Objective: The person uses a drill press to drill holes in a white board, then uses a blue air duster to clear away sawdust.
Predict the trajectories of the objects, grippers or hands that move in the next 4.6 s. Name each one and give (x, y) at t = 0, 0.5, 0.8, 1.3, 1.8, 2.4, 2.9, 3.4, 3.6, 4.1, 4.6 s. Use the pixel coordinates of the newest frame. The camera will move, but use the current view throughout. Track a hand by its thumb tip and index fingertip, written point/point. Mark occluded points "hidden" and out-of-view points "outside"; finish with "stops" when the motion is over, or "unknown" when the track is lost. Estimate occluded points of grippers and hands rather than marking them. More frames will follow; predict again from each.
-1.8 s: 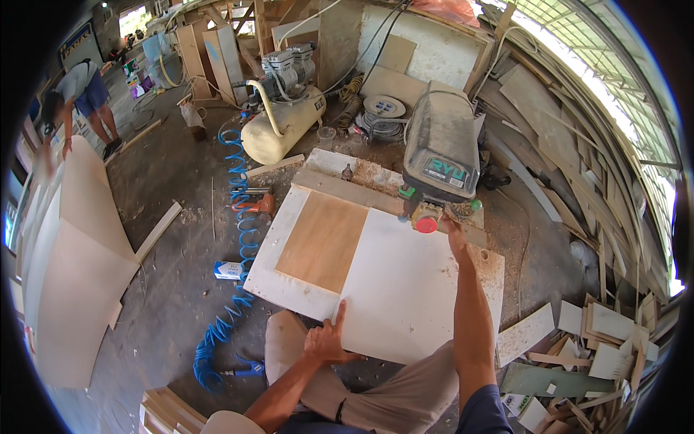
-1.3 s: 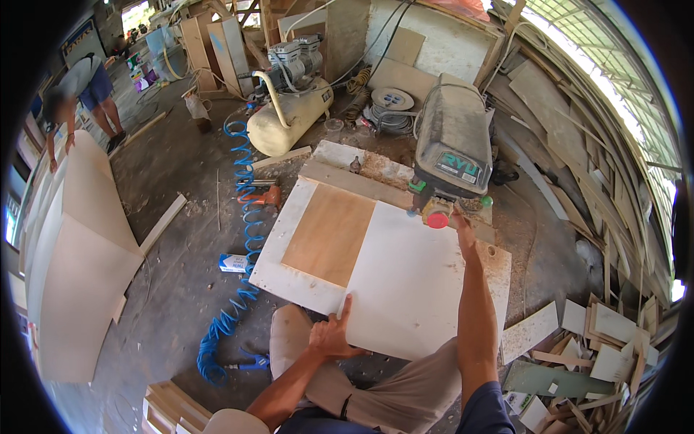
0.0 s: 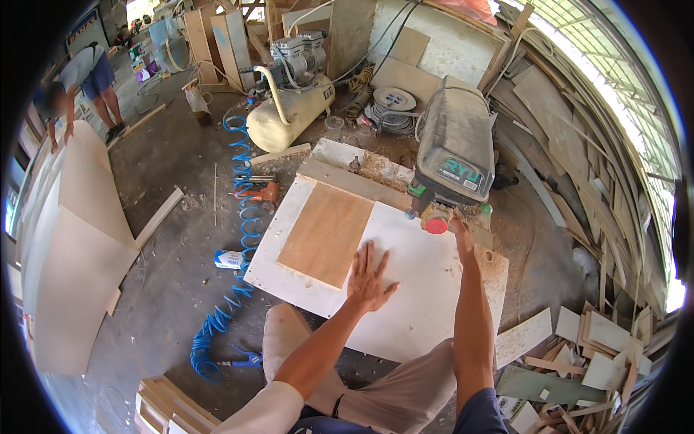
drill press feed handle with green knobs: (485, 208) (485, 208) (485, 208) (481, 217) (450, 217) (483, 181) (484, 179) stops
right hand: (454, 213)/(449, 210) (463, 211)/(454, 210) (478, 213)/(472, 207) (506, 174)/(496, 166) (511, 158)/(499, 152) (511, 164)/(503, 169) (511, 164)/(503, 175) (511, 167)/(502, 177) (513, 169)/(504, 177) stops

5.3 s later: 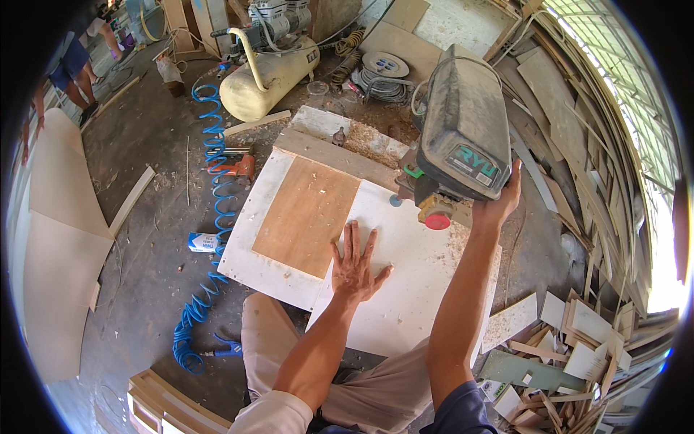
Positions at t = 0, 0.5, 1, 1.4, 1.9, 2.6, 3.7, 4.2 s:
right hand: (518, 163)/(506, 166) (518, 165)/(505, 169) (517, 166)/(505, 173) (516, 167)/(505, 174) (517, 169)/(505, 177) (517, 172)/(504, 182) (516, 176)/(503, 187) (516, 177)/(502, 190)

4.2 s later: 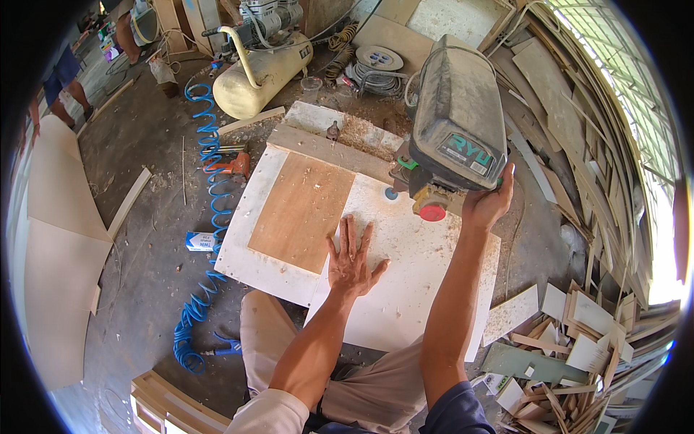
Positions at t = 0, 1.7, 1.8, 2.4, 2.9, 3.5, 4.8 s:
right hand: (514, 167)/(499, 180) (514, 170)/(499, 182) (513, 170)/(498, 182) (513, 172)/(498, 183) (512, 174)/(497, 183) (510, 177)/(499, 172) (508, 182)/(498, 178)

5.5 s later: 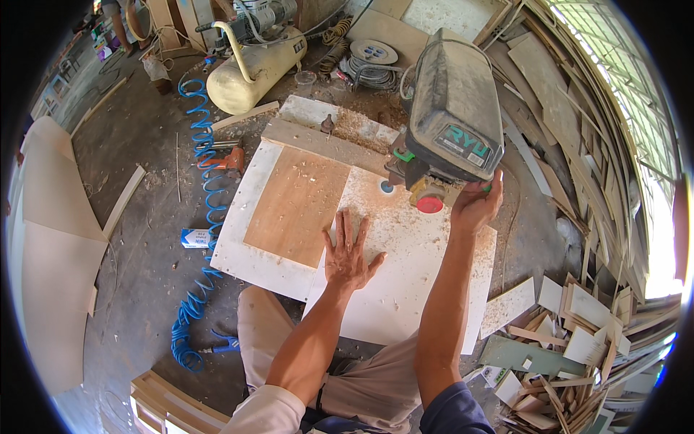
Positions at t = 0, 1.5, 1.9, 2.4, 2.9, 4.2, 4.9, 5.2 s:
drill press feed handle with green knobs: (487, 189) (483, 193) (481, 194) (479, 195) (478, 196) (474, 198) (472, 192) (472, 190)
right hand: (501, 175)/(492, 179) (499, 181)/(485, 191) (498, 182)/(483, 190) (497, 183)/(480, 190) (495, 184)/(478, 191) (494, 191)/(472, 195) (487, 187)/(470, 179) (474, 183)/(468, 181)

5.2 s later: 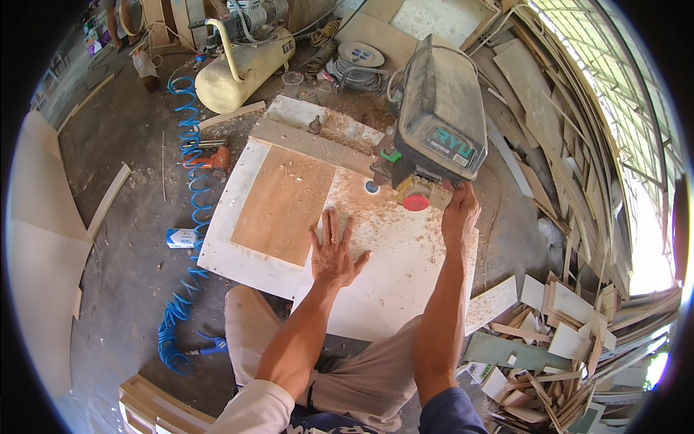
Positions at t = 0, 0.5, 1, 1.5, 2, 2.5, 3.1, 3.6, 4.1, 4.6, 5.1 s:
drill press feed handle with green knobs: (455, 190) (460, 189) (454, 190) (452, 189) (460, 185) (457, 185) (451, 185) (449, 186) (448, 186) (447, 186) (472, 179)
right hand: (458, 184)/(451, 181) (448, 177)/(448, 180) (445, 185)/(445, 187) (444, 184)/(443, 188) (449, 171)/(455, 164) (445, 176)/(447, 159) (444, 178)/(443, 174) (445, 180)/(443, 178) (443, 178)/(441, 181) (442, 177)/(442, 180) (466, 152)/(459, 156)

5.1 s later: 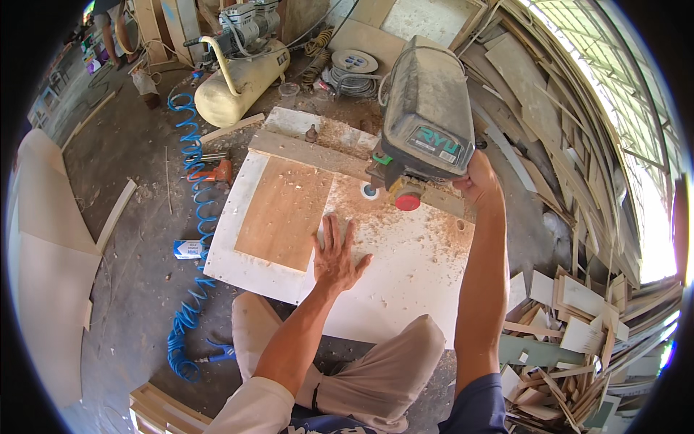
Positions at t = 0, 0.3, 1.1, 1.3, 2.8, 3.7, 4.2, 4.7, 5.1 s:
drill press feed handle with green knobs: (466, 176) (472, 163) (445, 184) (444, 183) (444, 186) (443, 185) (475, 146) (445, 185) (441, 184)
right hand: (459, 149)/(452, 154) (462, 131)/(455, 139) (436, 172)/(429, 175) (438, 172)/(429, 176) (437, 176)/(428, 181) (437, 177)/(428, 181) (488, 129)/(463, 129) (456, 172)/(443, 171) (448, 176)/(437, 174)

